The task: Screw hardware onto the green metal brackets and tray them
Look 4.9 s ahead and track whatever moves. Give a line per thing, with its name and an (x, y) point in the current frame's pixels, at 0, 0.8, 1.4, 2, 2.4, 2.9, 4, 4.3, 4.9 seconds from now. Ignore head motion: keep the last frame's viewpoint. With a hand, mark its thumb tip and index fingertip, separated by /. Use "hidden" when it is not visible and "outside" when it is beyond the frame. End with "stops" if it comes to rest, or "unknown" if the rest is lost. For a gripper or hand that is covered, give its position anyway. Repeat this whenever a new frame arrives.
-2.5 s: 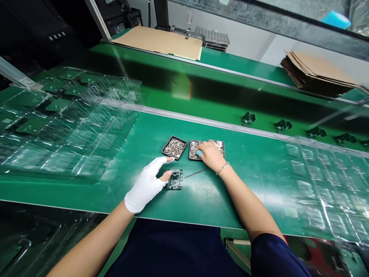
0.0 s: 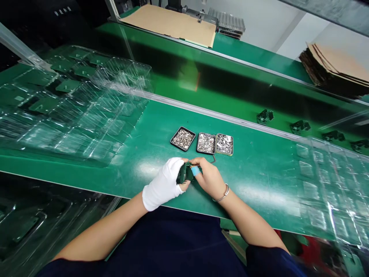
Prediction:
green metal bracket: (184, 173) (187, 179) (175, 170) (177, 170) (177, 169) (185, 167) (187, 172) stops
black hex key: (213, 161) (213, 161) (213, 161) (196, 163) (196, 164) hidden (207, 163) stops
left hand: (188, 178)/(188, 160) (186, 165)/(185, 169) (174, 177)/(174, 159) (174, 178)/(173, 161) (174, 178)/(174, 161) (182, 183)/(178, 155) (177, 165)/(178, 151) (176, 165)/(178, 154) (173, 164)/(176, 156)
right hand: (196, 168)/(190, 165) (196, 171)/(190, 170) (205, 171)/(199, 172) (194, 173)/(188, 172) (194, 175)/(189, 175) (187, 177)/(187, 177) (231, 149)/(225, 146) (231, 146)/(226, 145) (225, 141)/(218, 138)

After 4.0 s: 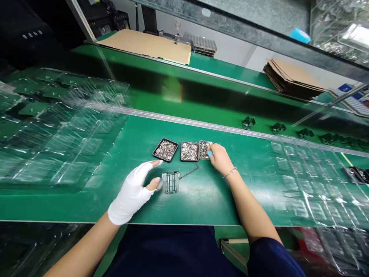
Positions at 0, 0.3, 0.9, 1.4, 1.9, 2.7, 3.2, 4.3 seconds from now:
left hand: (158, 177)/(159, 163) (157, 178)/(159, 167) (155, 177)/(158, 168) (158, 174)/(162, 167) (158, 173)/(162, 168) (173, 161)/(172, 165) (168, 169)/(171, 171) (169, 172)/(171, 170)
right hand: (213, 154)/(207, 152) (213, 152)/(208, 151) (207, 147)/(200, 146) (190, 142)/(189, 144) (198, 140)/(192, 139) (176, 166)/(173, 167) (172, 172)/(172, 169) (174, 173)/(172, 170)

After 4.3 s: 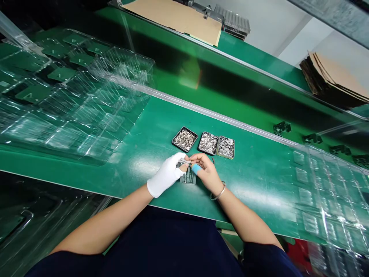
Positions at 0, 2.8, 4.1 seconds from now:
green metal bracket: hidden (189, 196) (193, 187)
left hand: (188, 163)/(189, 161) (180, 167)/(182, 175) (181, 137)/(179, 139)
right hand: (193, 165)/(192, 162) (186, 210)/(179, 180) (202, 178)/(199, 162)

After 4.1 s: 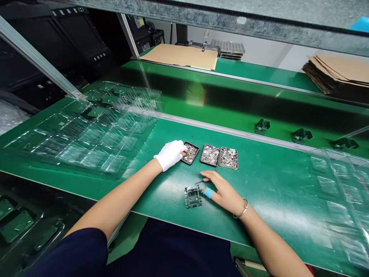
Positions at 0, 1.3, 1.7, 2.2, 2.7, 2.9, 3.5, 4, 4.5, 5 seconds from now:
green metal bracket: (193, 195) (193, 195) (193, 195) (193, 195) (193, 195) (193, 195) (193, 195) (189, 192) (187, 193) (188, 188)
left hand: (184, 151)/(183, 154) (183, 150)/(182, 153) (183, 153)/(182, 156) (183, 153)/(182, 157) (195, 164)/(190, 169) (195, 168)/(190, 174) (199, 188)/(194, 193) (191, 201)/(190, 181) (191, 199)/(190, 185) (189, 187)/(194, 178)
right hand: (204, 190)/(200, 174) (206, 184)/(200, 173) (205, 182)/(201, 173) (205, 182)/(201, 174) (198, 175)/(191, 170) (199, 175)/(192, 174) (198, 192)/(199, 191) (198, 187)/(197, 189) (196, 189)/(193, 191) (196, 186)/(195, 186)

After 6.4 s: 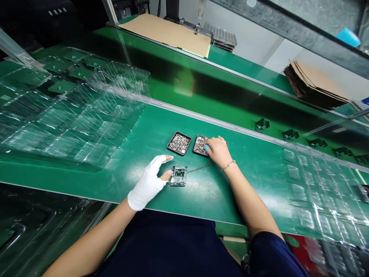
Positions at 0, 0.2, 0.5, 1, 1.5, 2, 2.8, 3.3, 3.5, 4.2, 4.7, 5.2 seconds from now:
black hex key: (199, 168) (199, 168) (199, 168) (199, 168) (199, 168) (199, 168) (199, 168) (199, 168) (203, 165) (193, 169) (193, 170) (210, 166)
left hand: (170, 170)/(171, 159) (170, 165)/(173, 161) (190, 168)/(191, 170) (187, 176)/(182, 182) (181, 181)/(181, 166) (184, 182)/(185, 168) (183, 172)/(182, 161) (173, 183)/(172, 165) (173, 184)/(173, 166) (174, 184)/(175, 165) (174, 184)/(175, 166) (178, 187)/(175, 165)
right hand: (208, 147)/(204, 148) (208, 146)/(207, 147) (191, 168)/(192, 169) (186, 179)/(187, 179) (193, 174)/(191, 176) (195, 174)/(189, 173) (197, 171)/(192, 170) (206, 175)/(197, 176) (205, 175)/(195, 175) (195, 177)/(188, 175) (196, 180)/(189, 178) (191, 173)/(192, 173)

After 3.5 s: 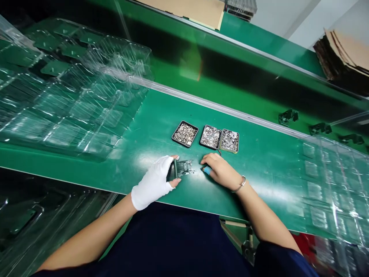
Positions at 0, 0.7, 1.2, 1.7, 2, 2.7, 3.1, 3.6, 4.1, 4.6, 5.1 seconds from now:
green metal bracket: (180, 168) (183, 167) (183, 168) (185, 172) (189, 167) (191, 170) (192, 170) (192, 170) (189, 170) (189, 171) (190, 173)
black hex key: (210, 158) (199, 162) (200, 163) (220, 162) stops
left hand: (178, 176)/(178, 158) (179, 177)/(180, 157) (179, 177)/(180, 158) (183, 181)/(180, 158) (187, 176)/(187, 154) (189, 178)/(192, 159) (187, 165)/(189, 155) (194, 172)/(189, 179) (189, 162)/(193, 154) (189, 162)/(193, 158) (190, 159)/(191, 157)
right hand: (212, 169)/(201, 168) (201, 170)/(194, 168) (202, 173)/(195, 171) (197, 167)/(198, 168) (194, 178)/(190, 174) (236, 140)/(232, 139) (236, 140)/(231, 137) (197, 178)/(192, 178) (197, 163)/(193, 163) (195, 165)/(191, 165) (194, 162)/(193, 158)

